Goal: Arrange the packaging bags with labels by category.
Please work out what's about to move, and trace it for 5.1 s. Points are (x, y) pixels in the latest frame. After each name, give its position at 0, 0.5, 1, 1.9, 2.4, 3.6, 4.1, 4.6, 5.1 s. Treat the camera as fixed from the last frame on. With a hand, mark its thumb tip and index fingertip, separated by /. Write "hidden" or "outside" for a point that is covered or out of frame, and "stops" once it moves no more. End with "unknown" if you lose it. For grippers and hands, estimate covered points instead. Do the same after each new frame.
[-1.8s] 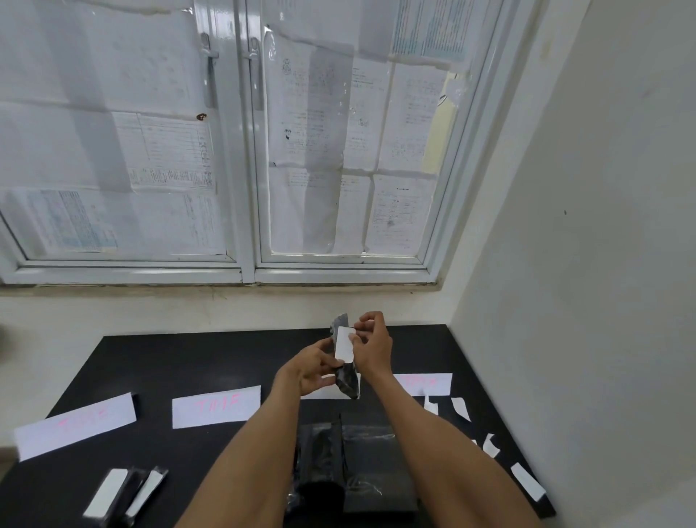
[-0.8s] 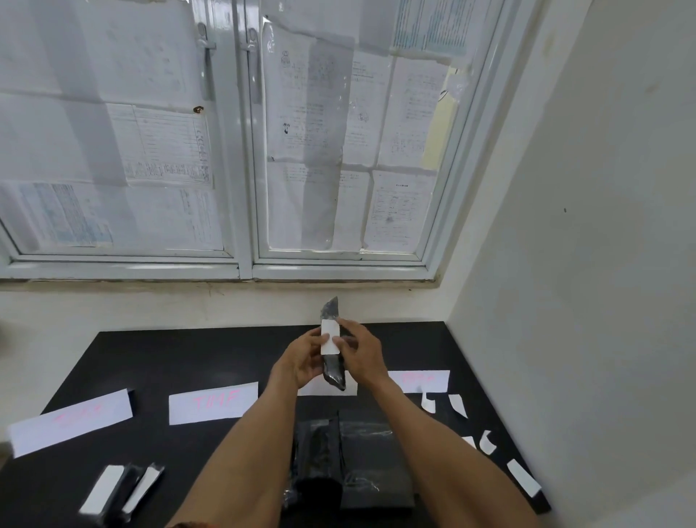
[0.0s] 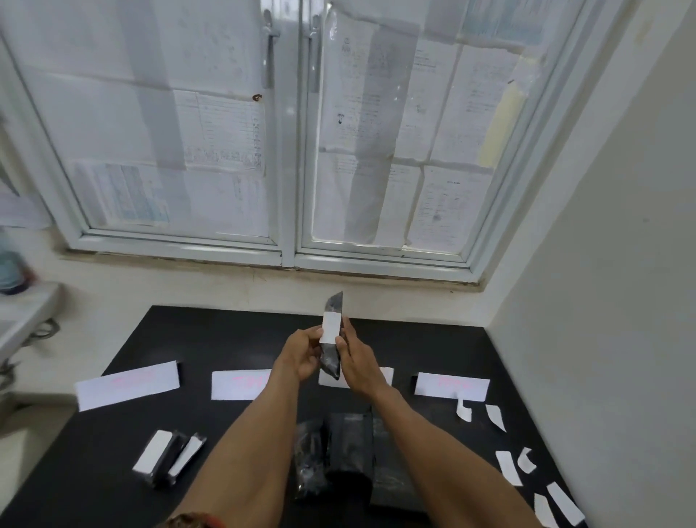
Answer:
narrow black bag: (332, 335) (212, 393) (195, 447) (216, 465) (228, 440) stops
crinkled black bag: (310, 459) (310, 459) (310, 459) (308, 456) (333, 396) (462, 406) (436, 374) (386, 348) (365, 340)
white sticker label: (332, 328) (211, 378) (191, 435) hidden hidden hidden hidden hidden hidden
white sticker label: (508, 467) (508, 467) (508, 467) (508, 467) (508, 467) (510, 462) (478, 365) (401, 341) (377, 335)
left hand: (323, 334)/(333, 330) (203, 389)/(205, 373) (173, 454)/(190, 442) (212, 438)/(222, 425) (320, 392)/(320, 405) (475, 402)/(477, 396) (453, 373)/(456, 372) (397, 340)/(399, 344) (371, 331)/(374, 332)
right hand: (338, 335)/(339, 314) (214, 390)/(226, 367) (194, 453)/(189, 438) (291, 457)/(295, 445) (314, 408)/(339, 395) (528, 470)/(536, 467) (488, 380)/(499, 379) (414, 354)/(427, 357) (387, 347)/(399, 348)

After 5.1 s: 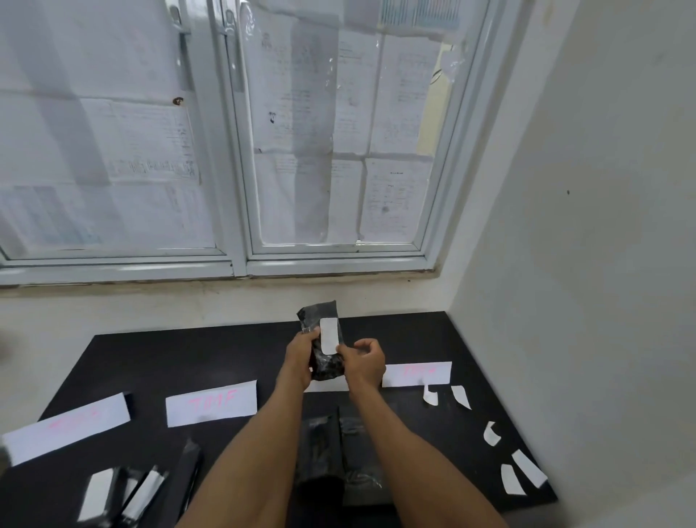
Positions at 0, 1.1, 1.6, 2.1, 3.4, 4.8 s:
crinkled black bag: (323, 341) (336, 346) (271, 361) (139, 466) (123, 493) (138, 483)
white sticker label: (328, 335) (338, 338) (272, 355) (152, 454) (136, 489) (136, 488)
left hand: (322, 332)/(325, 333) (333, 359)/(339, 337) (272, 343)/(278, 357) (125, 478)/(139, 461) (124, 480)/(143, 454) (261, 439)/(265, 428)
right hand: (338, 346)/(351, 345) (336, 331)/(346, 333) (278, 363)/(286, 332) (152, 474)/(159, 435) (163, 506)/(166, 488) (308, 424)/(328, 413)

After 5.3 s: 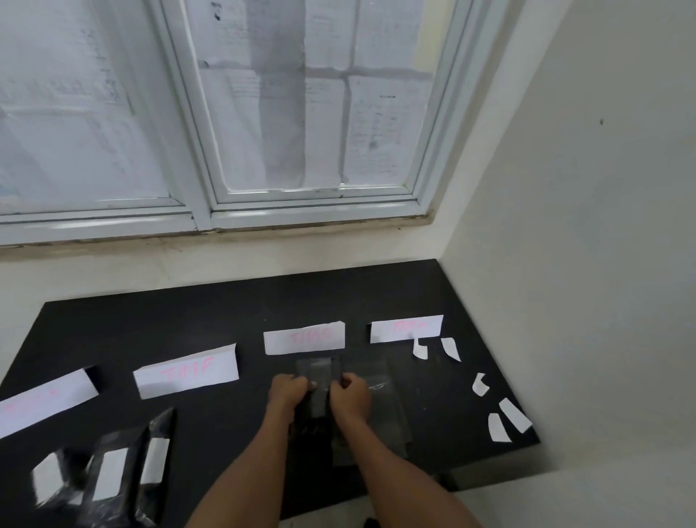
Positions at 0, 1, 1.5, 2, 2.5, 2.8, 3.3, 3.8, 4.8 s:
flat rectangular black bag: (318, 392) (393, 339) (385, 327) (346, 318) (320, 321) (313, 321) (313, 323) (306, 316) (226, 369)
white sticker label: (420, 349) (422, 345) (419, 317) (355, 312) (324, 316) (315, 316) (313, 319) (306, 313) (218, 364)
left hand: (313, 389)/(308, 390) (396, 330)/(394, 324) (384, 319)/(385, 315) (339, 314)/(341, 305) (311, 320)/(320, 314) (298, 322)/(307, 310) (301, 324)/(311, 314) (304, 317)/(299, 298) (203, 337)/(225, 356)
right hand: (334, 383)/(335, 381) (431, 345)/(429, 340) (428, 315)/(427, 317) (364, 308)/(365, 317) (331, 313)/(333, 321) (321, 313)/(324, 322) (317, 319)/(337, 311) (318, 328)/(325, 300) (233, 375)/(223, 346)

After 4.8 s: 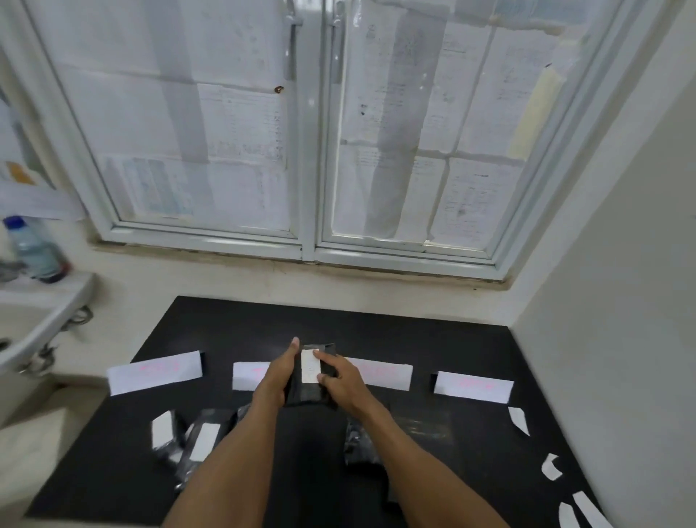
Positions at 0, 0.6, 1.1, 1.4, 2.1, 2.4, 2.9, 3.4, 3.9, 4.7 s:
flat rectangular black bag: (312, 375) (216, 436) (200, 437) (193, 435) (201, 430) stops
small shiny black bag: (361, 442) (361, 442) (361, 442) (361, 442) (361, 430) (402, 416) (495, 432) (481, 428) (450, 391) (418, 371)
white sticker label: (311, 366) (217, 429) (200, 426) (193, 427) (201, 425) stops
white sticker label: (551, 467) (551, 467) (551, 467) (551, 467) (551, 467) (551, 467) (546, 460) (540, 444) (462, 389) (421, 365)
left hand: (304, 341)/(314, 363) (204, 412)/(207, 416) (187, 431)/(191, 411) (232, 410)/(228, 392) (356, 435)/(357, 438) (401, 417)/(394, 410) (499, 434)/(487, 405) (485, 431)/(477, 402) (457, 389)/(453, 370) (424, 355)/(415, 351)
right hand: (320, 378)/(315, 354) (217, 444)/(228, 411) (213, 444)/(224, 413) (284, 427)/(294, 405) (371, 432)/(379, 425) (419, 422)/(419, 420) (552, 450)/(556, 460) (554, 443)/(549, 442) (479, 404)/(474, 400) (429, 406)/(428, 383)

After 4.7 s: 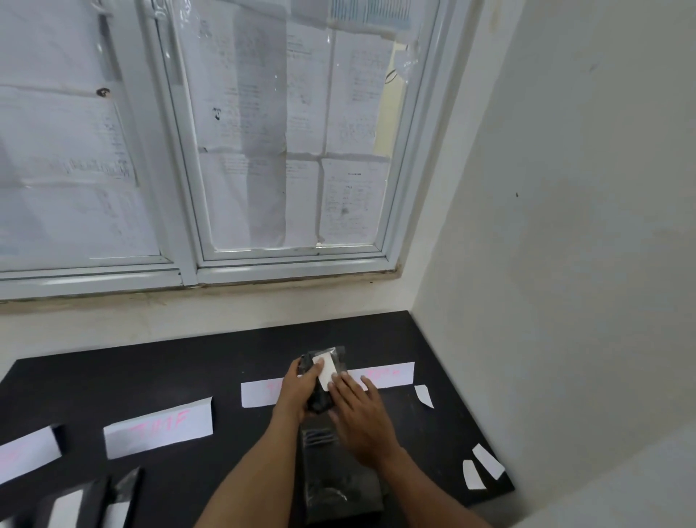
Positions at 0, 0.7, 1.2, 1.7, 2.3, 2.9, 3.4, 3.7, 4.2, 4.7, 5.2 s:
small shiny black bag: (323, 378) (252, 413) (139, 517) outside outside outside stops
large glossy black bag: (339, 470) (339, 470) (339, 470) (339, 470) (339, 470) (339, 470) (339, 462) (327, 462) (360, 426) (385, 382) (370, 373)
white sticker label: (325, 370) (256, 403) (149, 505) outside outside outside stops
left hand: (322, 362)/(314, 359) (243, 434)/(243, 395) (133, 519)/(132, 477) (132, 518)/(137, 521) outside/(131, 517) (256, 466)/(250, 449) (337, 435)/(335, 442) (326, 448)/(288, 463) (348, 397)/(338, 408) (368, 361)/(372, 365) (355, 351)/(350, 361)
right hand: (330, 414)/(329, 390) (249, 426)/(264, 391) outside/(149, 479) outside/(148, 520) outside/(152, 511) (310, 464)/(331, 436) (357, 453)/(368, 456) (355, 447)/(357, 451) (383, 410)/(383, 427) (433, 406)/(434, 395) (437, 386)/(435, 391)

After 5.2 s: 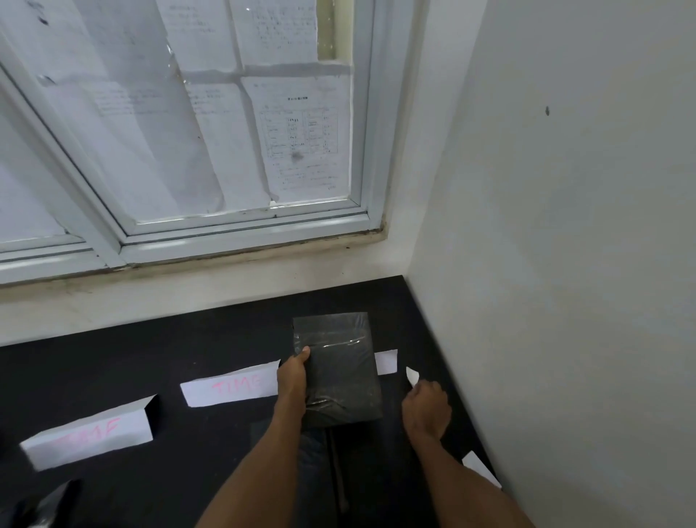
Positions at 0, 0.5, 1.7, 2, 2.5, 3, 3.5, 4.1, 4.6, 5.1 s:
large glossy black bag: (337, 368) (283, 359) (112, 389) (70, 404) (21, 498) outside outside outside stops
large matte black bag: (308, 479) (308, 479) (308, 479) (308, 479) (308, 479) (308, 479) (308, 479) (290, 478) (299, 467) (363, 423)
white sticker label: (412, 377) (295, 317) (151, 342) (108, 358) (49, 459) outside stops
left hand: (308, 349)/(307, 358) (256, 336)/(267, 339) (67, 356)/(102, 356) (48, 417)/(42, 372) outside outside (35, 522)/(38, 512) (247, 483)/(249, 472) (264, 469)/(265, 468) (332, 413)/(343, 413)
right hand: (418, 390)/(416, 393) (285, 357)/(283, 347) (84, 392)/(114, 329) (68, 396)/(70, 350) (17, 502)/(32, 450) outside outside/(99, 514) (299, 491)/(313, 469) (303, 464)/(319, 468) (436, 461)/(440, 464)

